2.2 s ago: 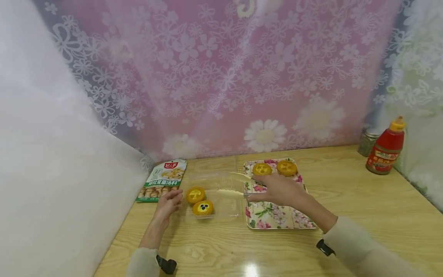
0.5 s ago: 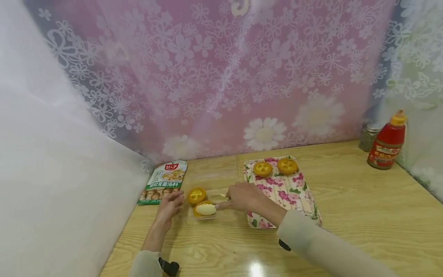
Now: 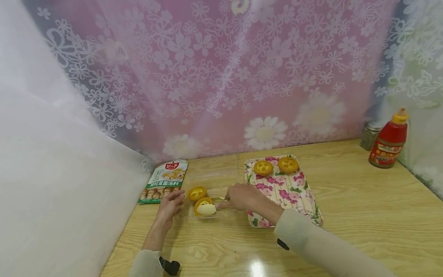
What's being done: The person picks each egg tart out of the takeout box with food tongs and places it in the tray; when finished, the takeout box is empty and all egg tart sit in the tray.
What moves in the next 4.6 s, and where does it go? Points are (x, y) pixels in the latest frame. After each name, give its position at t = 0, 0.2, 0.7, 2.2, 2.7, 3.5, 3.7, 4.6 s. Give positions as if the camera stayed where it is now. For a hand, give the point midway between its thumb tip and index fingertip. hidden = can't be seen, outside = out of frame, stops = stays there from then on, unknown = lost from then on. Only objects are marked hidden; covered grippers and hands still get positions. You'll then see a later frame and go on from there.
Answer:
food tongs with cream tips: (220, 204) (220, 204) (221, 205) (243, 192) (267, 186) (291, 189) (293, 189) (289, 188)
egg tart with blueberries: (204, 206) (204, 206) (205, 206) (218, 190) (241, 181) (267, 183) stops
right hand: (227, 207) (227, 208) (228, 207) (251, 192) (274, 185) (299, 187) stops

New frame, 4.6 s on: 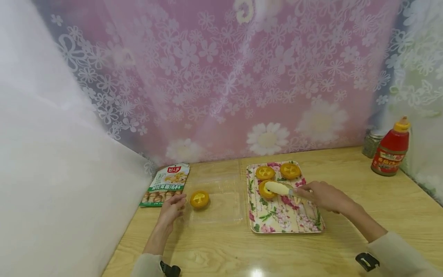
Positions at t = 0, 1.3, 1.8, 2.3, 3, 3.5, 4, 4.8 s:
food tongs with cream tips: (291, 193) (258, 189) (242, 193) (230, 198) (218, 203) (215, 202) (219, 198) (248, 195)
egg tart with yellow fruit pieces: (200, 200) (200, 200) (200, 200) (200, 200) (200, 200) (199, 199) (201, 195) (225, 187)
right hand: (299, 191) (265, 187) (250, 189) (236, 199) (226, 208) (221, 204) (224, 199) (254, 197)

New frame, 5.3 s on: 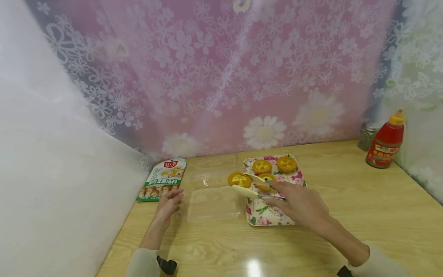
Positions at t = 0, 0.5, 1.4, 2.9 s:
food tongs with cream tips: (263, 190) (299, 186) (314, 191) (365, 191)
egg tart with yellow fruit pieces: (239, 181) (276, 172) (291, 181) (289, 180)
right hand: (270, 192) (307, 187) (320, 193) (378, 193)

